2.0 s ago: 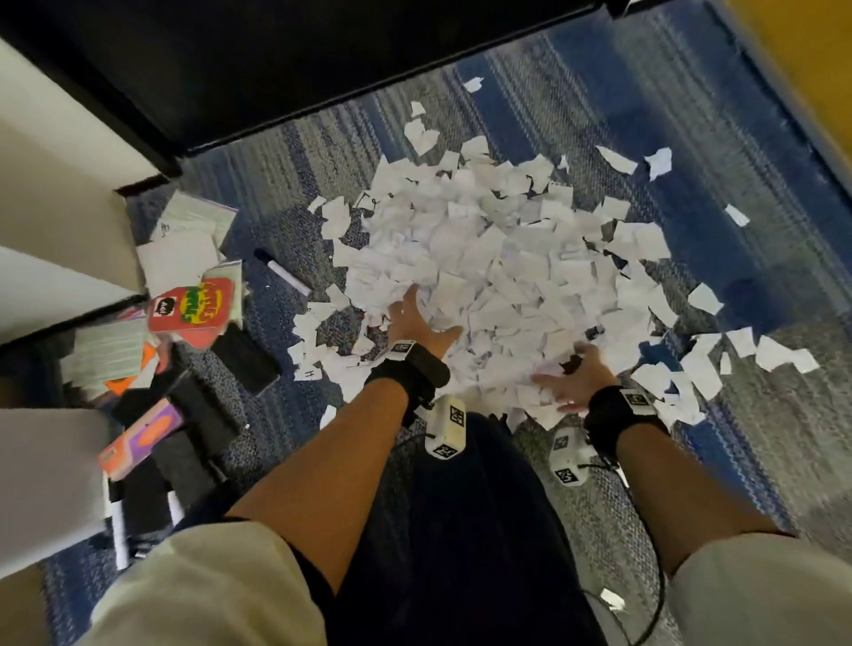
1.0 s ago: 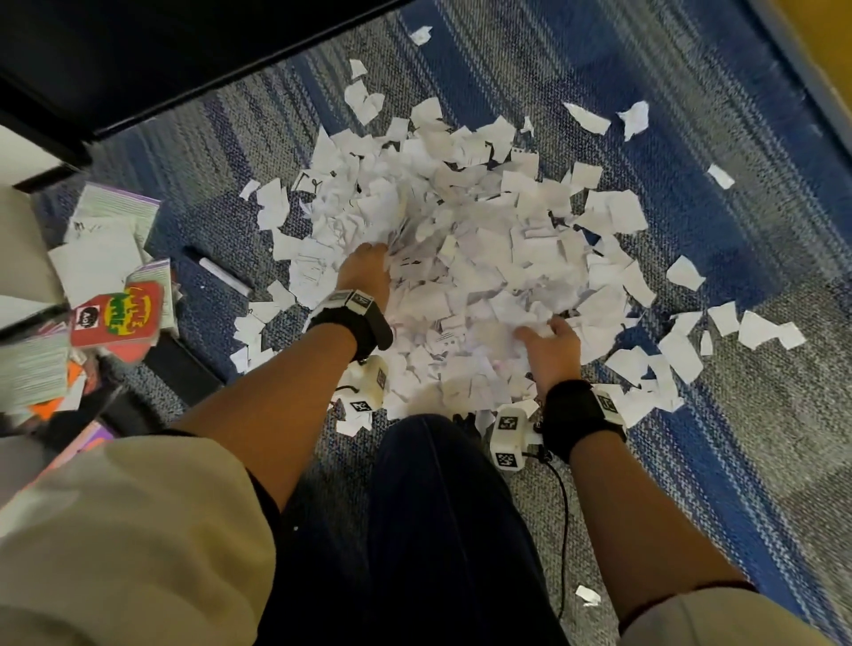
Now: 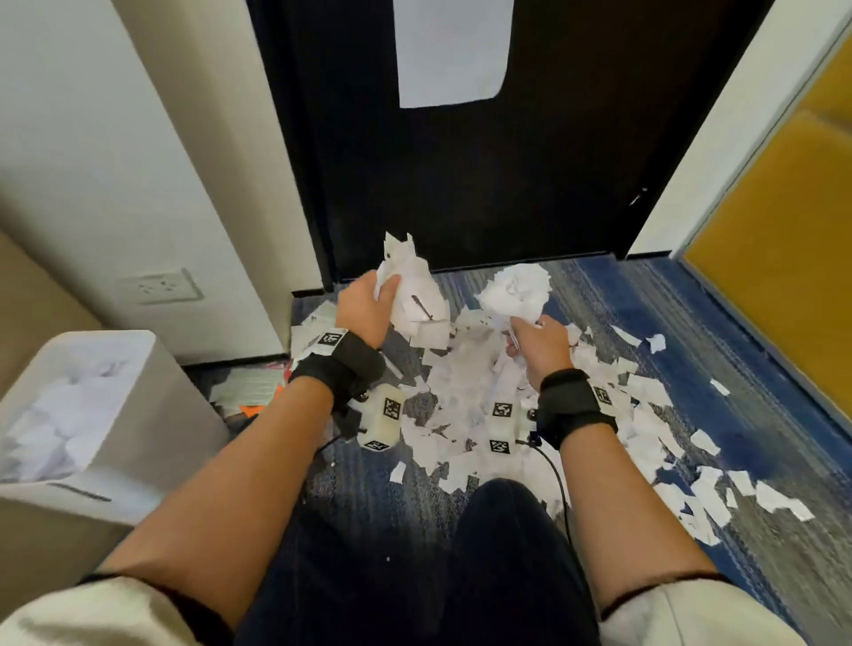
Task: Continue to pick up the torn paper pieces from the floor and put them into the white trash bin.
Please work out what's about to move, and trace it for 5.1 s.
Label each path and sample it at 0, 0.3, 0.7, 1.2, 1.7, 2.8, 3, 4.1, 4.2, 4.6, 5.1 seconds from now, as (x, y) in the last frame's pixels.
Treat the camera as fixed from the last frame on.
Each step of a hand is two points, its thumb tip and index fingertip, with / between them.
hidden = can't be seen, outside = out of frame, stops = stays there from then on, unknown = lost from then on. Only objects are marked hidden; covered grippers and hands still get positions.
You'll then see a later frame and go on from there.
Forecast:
handful of torn white paper: (411, 293) (250, 301) (44, 383) (74, 412) (75, 398) hidden hidden hidden hidden hidden hidden
handful of torn white paper: (515, 293) (360, 257) (127, 302) (77, 365) (113, 381) hidden hidden hidden hidden hidden hidden
left hand: (394, 275)/(387, 289) (200, 278)/(213, 294) outside (29, 400)/outside (108, 415)/(123, 417) (163, 370)/(160, 378) (163, 372)/(162, 376) (136, 400)/(133, 421) (132, 404)/(118, 437) (173, 351)/(161, 330) (409, 443)/(386, 412)
right hand: (512, 327)/(516, 327) (355, 290)/(350, 282) (129, 333)/(124, 336) (64, 380)/(86, 335) (152, 347)/(124, 349) (313, 410)/(314, 413) (323, 407)/(319, 409) (123, 337)/(117, 334) (133, 348)/(114, 350) (258, 319)/(250, 320) (450, 447)/(479, 420)

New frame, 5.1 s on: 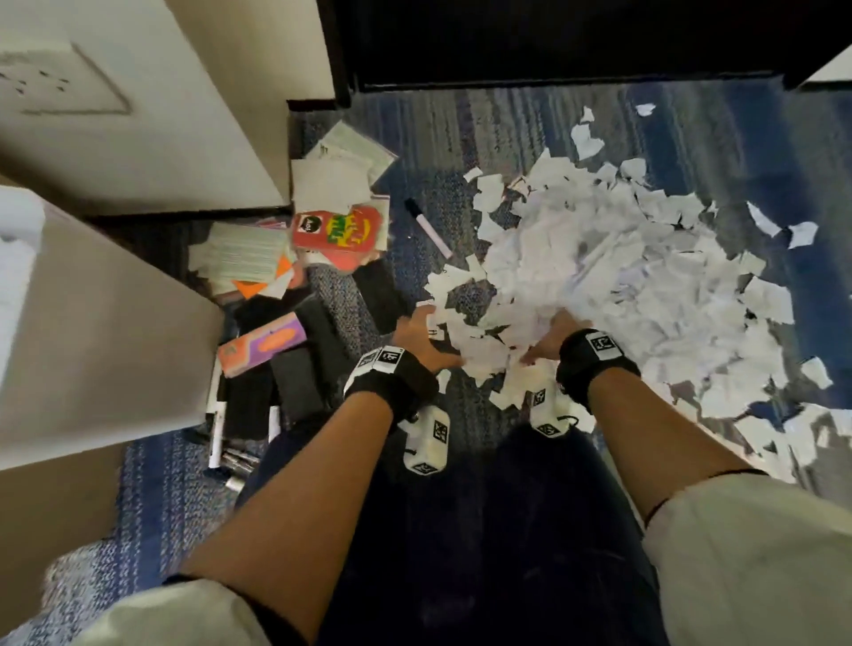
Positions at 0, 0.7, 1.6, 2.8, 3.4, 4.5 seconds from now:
handful of torn white paper: hidden hidden (538, 267) (480, 272) (470, 100) outside
handful of torn white paper: hidden hidden hidden (564, 239) (672, 32) outside
left hand: (466, 362)/(432, 310) (503, 309)/(446, 248) (539, 298)/(524, 275) (450, 250)/(435, 274) (379, 55)/(400, 143) outside
right hand: (514, 364)/(549, 325) (516, 356)/(535, 326) (517, 354)/(536, 337) (546, 270)/(554, 244) (692, 20)/outside outside

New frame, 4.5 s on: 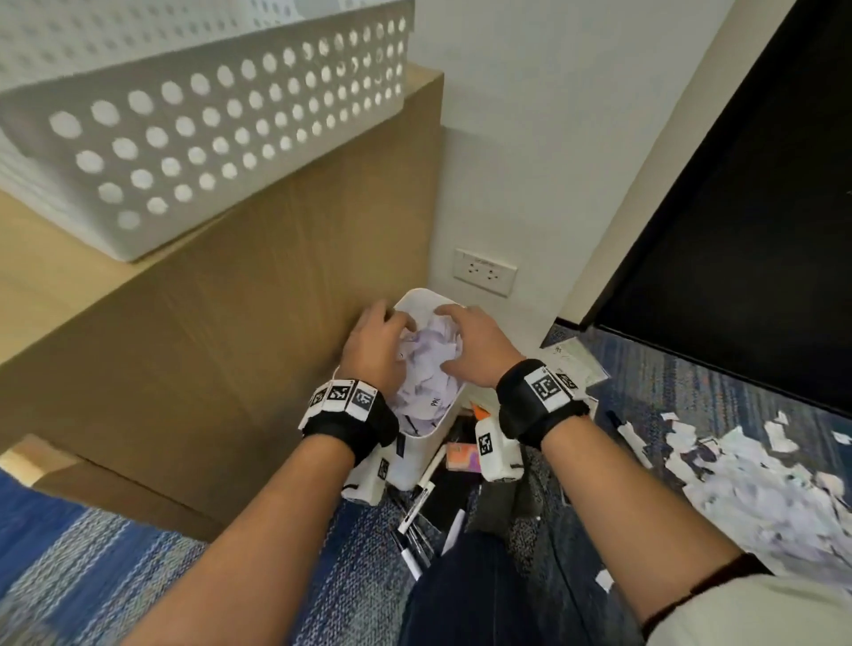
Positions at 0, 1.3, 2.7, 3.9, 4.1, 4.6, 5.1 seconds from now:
small white paper scrap: hidden hidden (671, 438) (672, 437) (667, 435) (664, 445) (610, 412)
left hand: (396, 352)/(409, 330) (477, 300)/(499, 298) (611, 458)/(616, 457) stops
right hand: (444, 364)/(438, 313) (601, 397)/(590, 389) (687, 441)/(663, 410) (676, 448)/(677, 422) (665, 440)/(664, 420) (671, 439)/(672, 442) (642, 460)/(627, 437)

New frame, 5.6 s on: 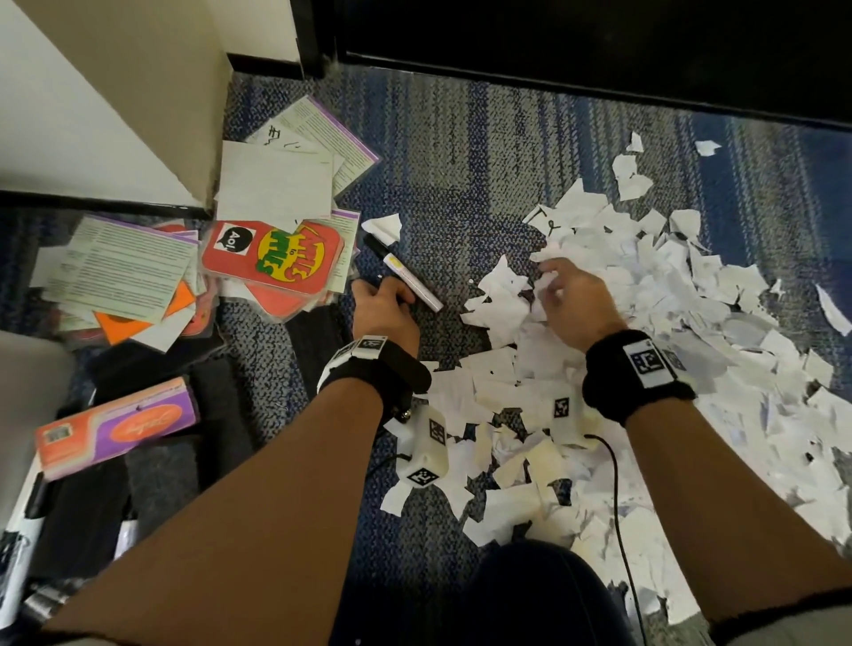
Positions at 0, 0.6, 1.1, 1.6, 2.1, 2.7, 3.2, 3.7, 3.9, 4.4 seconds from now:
handful of torn white paper: hidden hidden hidden (562, 336) (633, 334) outside hidden hidden hidden hidden
handful of torn white paper: hidden hidden hidden (689, 363) outside outside hidden hidden outside hidden
left hand: (394, 303)/(403, 298) (392, 304)/(401, 300) (449, 313)/(477, 309) (599, 396)/(581, 320) (640, 352)/(631, 326) outside unknown
right hand: (542, 290)/(538, 270) (574, 354)/(578, 342) (613, 390)/(657, 356) (672, 359)/(674, 355) outside outside unknown

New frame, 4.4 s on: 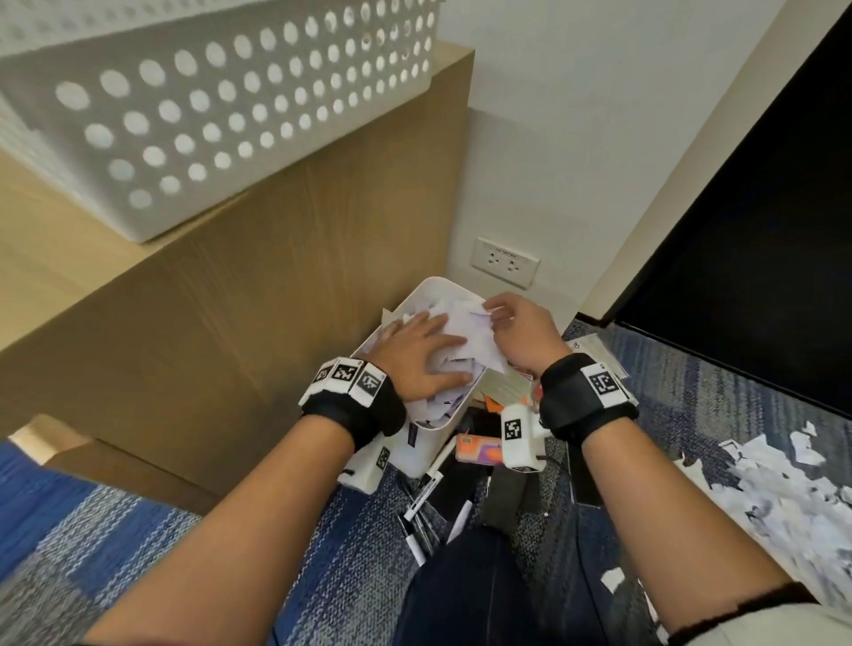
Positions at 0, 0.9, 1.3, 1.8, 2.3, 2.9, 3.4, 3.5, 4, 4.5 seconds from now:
handful of torn white paper: (433, 360) (448, 366) (435, 390) (431, 396) hidden hidden hidden hidden hidden hidden
handful of torn white paper: (469, 330) (466, 355) (451, 374) (447, 379) hidden hidden hidden hidden hidden hidden
handful of torn white paper: hidden hidden hidden hidden hidden hidden hidden hidden (826, 591) (774, 601)
left hand: (470, 374)/(465, 336) (492, 367)/(462, 342) (451, 403)/(451, 356) (452, 407)/(448, 365) (491, 280)/(488, 275) outside outside/(808, 576) outside/(827, 581) (835, 624)/(840, 611) (777, 625)/(778, 613)
right hand: (503, 328)/(483, 312) (521, 334)/(504, 327) (508, 327)/(488, 317) (495, 332)/(487, 321) (585, 333)/(579, 311) outside outside outside outside outside

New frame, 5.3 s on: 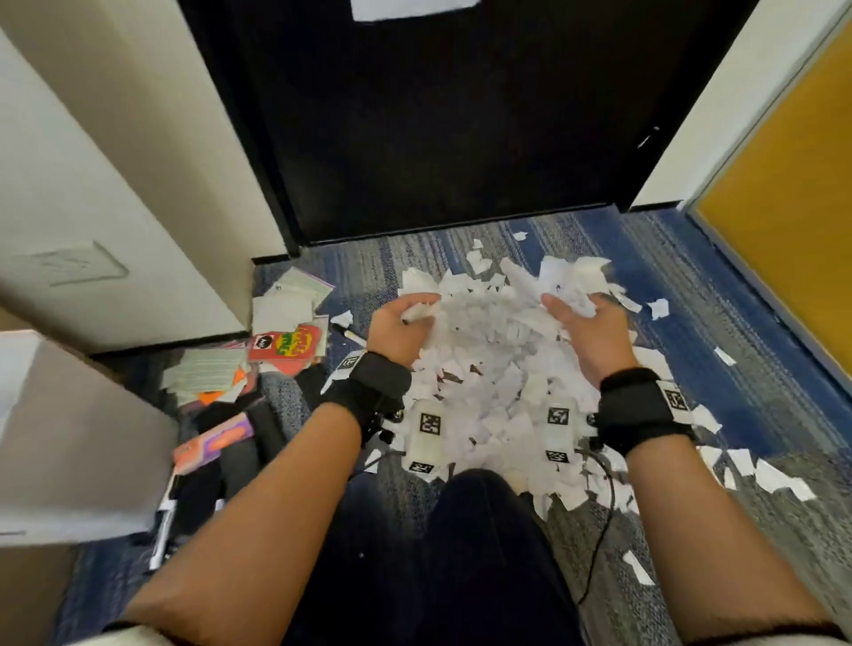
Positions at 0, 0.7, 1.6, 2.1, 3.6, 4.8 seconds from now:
handful of torn white paper: (423, 312) outside outside outside hidden hidden
handful of torn white paper: (556, 285) outside outside outside hidden hidden
left hand: (426, 322)/(437, 304) outside outside outside (516, 447)/(506, 384) (493, 378)/(476, 379)
right hand: (542, 296)/(553, 298) outside outside/(9, 420) outside/(28, 425) (556, 480)/(585, 443) (518, 465)/(533, 408)

